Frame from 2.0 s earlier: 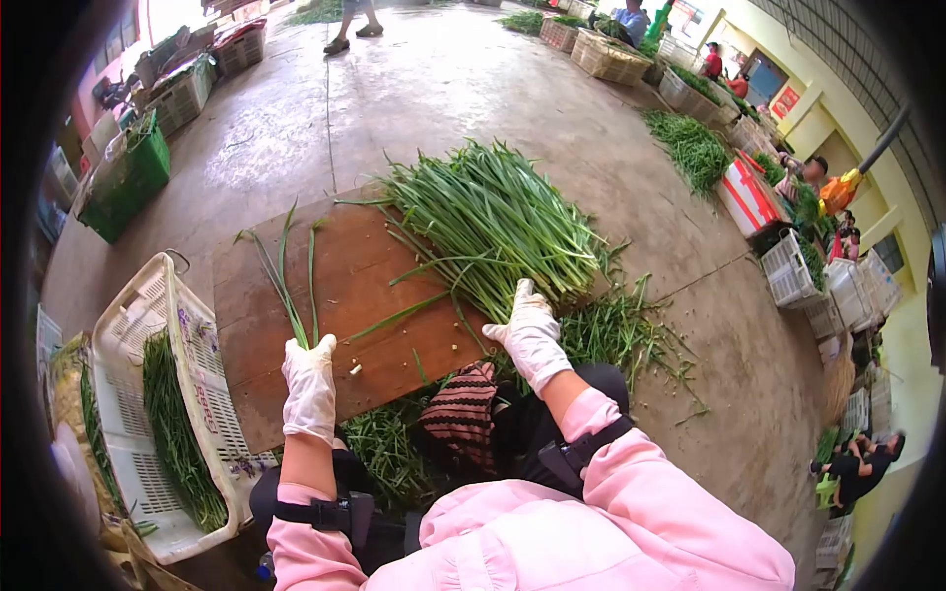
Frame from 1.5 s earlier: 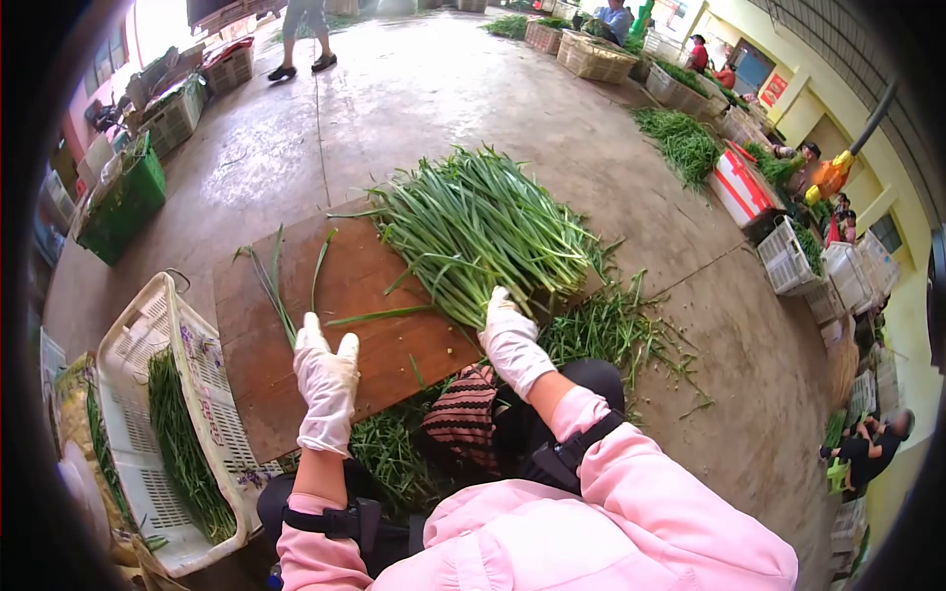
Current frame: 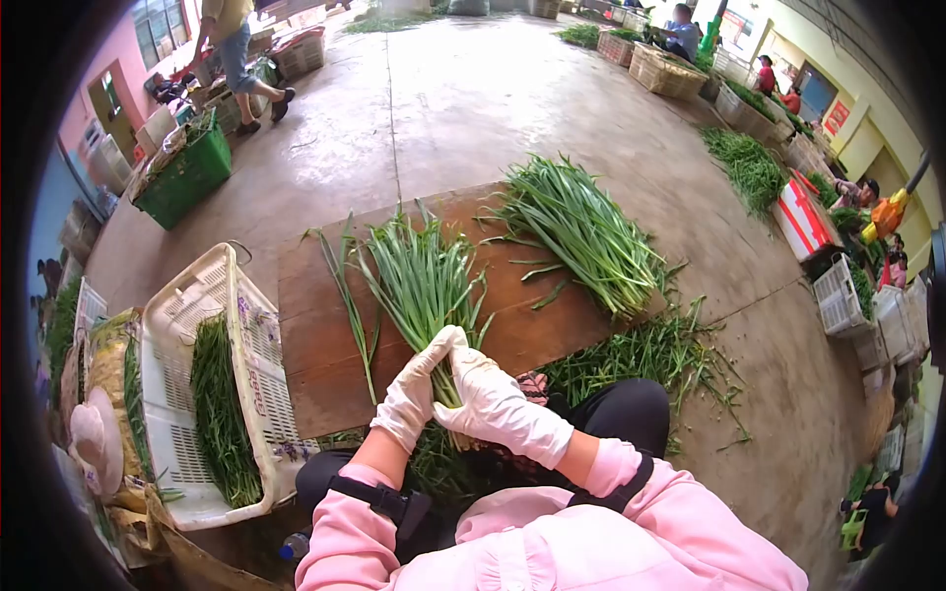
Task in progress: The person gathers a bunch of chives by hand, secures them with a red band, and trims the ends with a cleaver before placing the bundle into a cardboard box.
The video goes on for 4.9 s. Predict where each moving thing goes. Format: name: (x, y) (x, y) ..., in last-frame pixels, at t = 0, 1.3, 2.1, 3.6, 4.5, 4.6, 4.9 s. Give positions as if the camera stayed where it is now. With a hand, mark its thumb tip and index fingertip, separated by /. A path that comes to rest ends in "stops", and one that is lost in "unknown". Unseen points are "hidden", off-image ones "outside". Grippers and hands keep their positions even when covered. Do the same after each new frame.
bunch of green chives: (429, 303) (444, 234) (447, 232) (401, 386) (322, 347) stops
left hand: (444, 337)/(458, 333) (448, 296)/(456, 245) (491, 312)/(477, 266) (316, 368)/(325, 318) (222, 365)/(239, 333) (231, 363)/(248, 330) (235, 349)/(248, 322)
right hand: (435, 404)/(457, 343) (431, 311)/(428, 258) (437, 296)/(431, 245) (544, 344)/(515, 326) (649, 341)/(678, 299) (623, 350)/(658, 290) (537, 358)/(567, 286)

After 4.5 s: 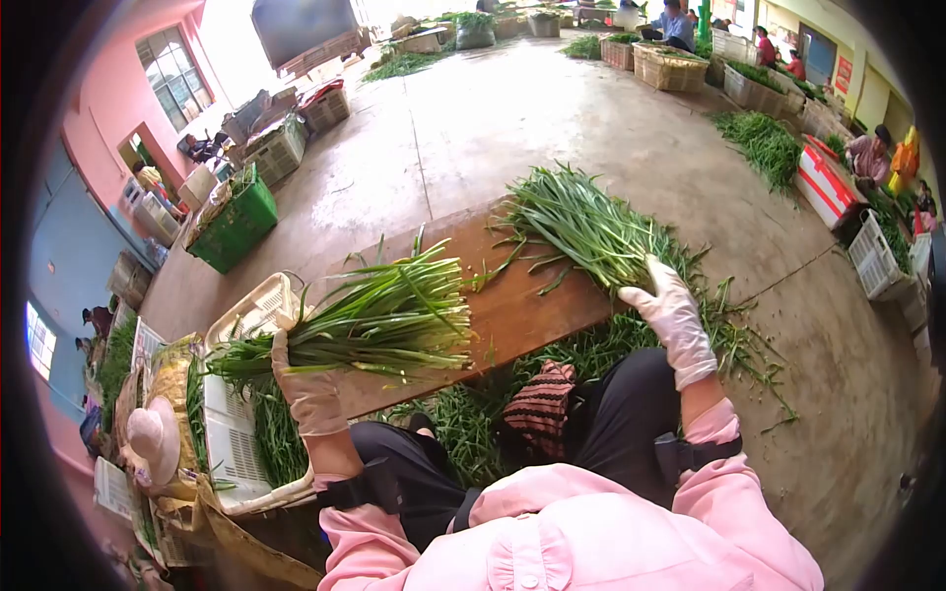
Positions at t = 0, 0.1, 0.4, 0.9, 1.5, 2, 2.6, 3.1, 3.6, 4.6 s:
bunch of green chives: (355, 325) (356, 326) (352, 326) (300, 365) (301, 368) (328, 338) (422, 307) (420, 306) (471, 269) (410, 307)
steel cleaver: hidden hidden hidden hidden hidden hidden (658, 360) (658, 402) (661, 403) (694, 268)
left hand: (278, 334)/(291, 312) (284, 329)/(298, 308) (287, 319)/(298, 302) (251, 396)/(256, 378) (237, 391)/(251, 377) (263, 359)/(271, 342) (370, 309)/(381, 304) (353, 318)/(371, 332) (453, 301)/(417, 255) (476, 307)/(470, 265)
right hand: (622, 295)/(651, 257) (588, 299)/(619, 247) (507, 308)/(531, 252) (406, 363)/(422, 349) (423, 290)/(430, 276) (447, 386)/(460, 388) (661, 339)/(664, 324) (657, 427)/(660, 435) (650, 433)/(652, 436) (700, 315)/(700, 323)

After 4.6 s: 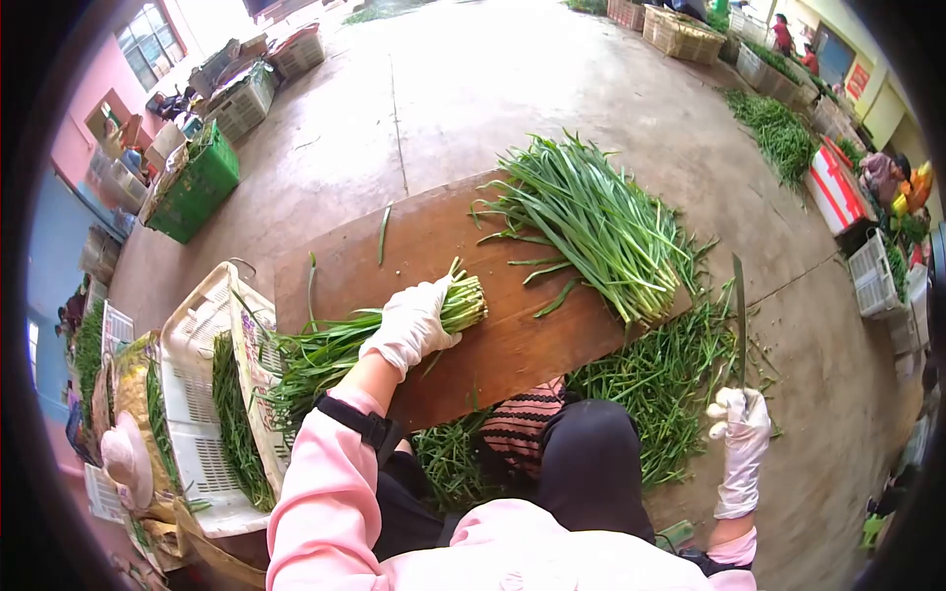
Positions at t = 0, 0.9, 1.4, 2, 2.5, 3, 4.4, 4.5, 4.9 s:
steel cleaver: (739, 325) (480, 267) (477, 299) (471, 301) (472, 299) (464, 288) (614, 388) (673, 430) (528, 332)
left hand: (455, 339)/(447, 278) (463, 340)/(438, 271) (462, 331)/(448, 283) (463, 331)/(445, 290) (463, 331)/(447, 287) (464, 329)/(445, 284) (439, 355)/(467, 333) (438, 363)/(470, 328) (434, 364)/(458, 327)
right hand: (736, 390)/(731, 391) (509, 306)/(507, 326) (503, 339)/(511, 359) (499, 350)/(514, 356) (500, 350)/(510, 359) (487, 331)/(495, 345) (664, 413)/(651, 400) (712, 436)/(703, 423) (572, 351)/(566, 340)

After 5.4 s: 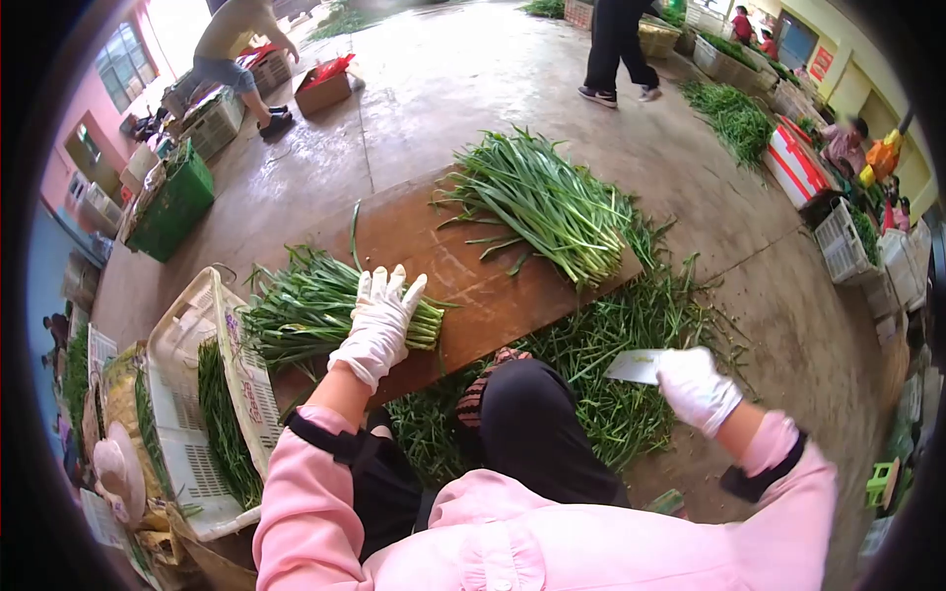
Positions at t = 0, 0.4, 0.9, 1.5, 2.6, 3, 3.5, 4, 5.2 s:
bunch of green chives: (334, 310) (325, 313) (296, 320) (301, 322) (358, 361) (375, 375) (374, 380) (380, 384) (317, 264)
steel cleaver: (637, 366) (615, 414) hidden hidden hidden hidden hidden hidden hidden
left hand: (400, 347)/(420, 277) (366, 362)/(359, 338) (392, 367)/(396, 371) (386, 362)/(381, 363) (426, 388)/(452, 380) (416, 399)/(446, 395) (416, 401)/(445, 398) (422, 417)/(446, 400) (373, 269)/(362, 212)
right hand: (667, 376)/(664, 373) (628, 421)/(637, 407) (407, 364)/(409, 270) (397, 344)/(399, 293) (442, 447)/(448, 386) (464, 383)/(484, 404) (454, 422)/(466, 443) (453, 382)/(450, 379) (328, 297)/(313, 251)

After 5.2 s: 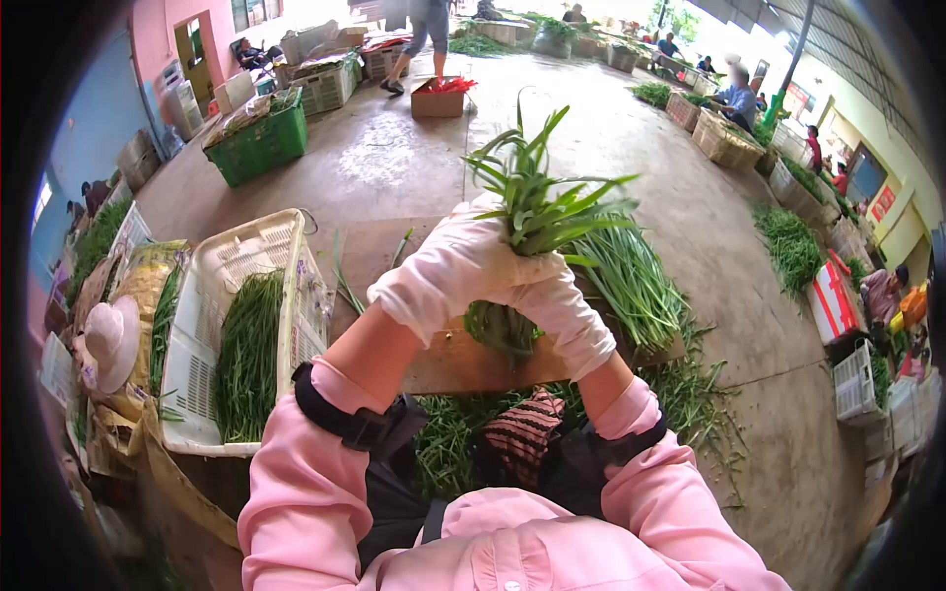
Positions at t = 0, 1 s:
bunch of green chives: (525, 244) (616, 333)
left hand: (547, 267)/(546, 224) (431, 346)/(435, 349)
right hand: (486, 275)/(484, 235) (678, 250)/(661, 247)

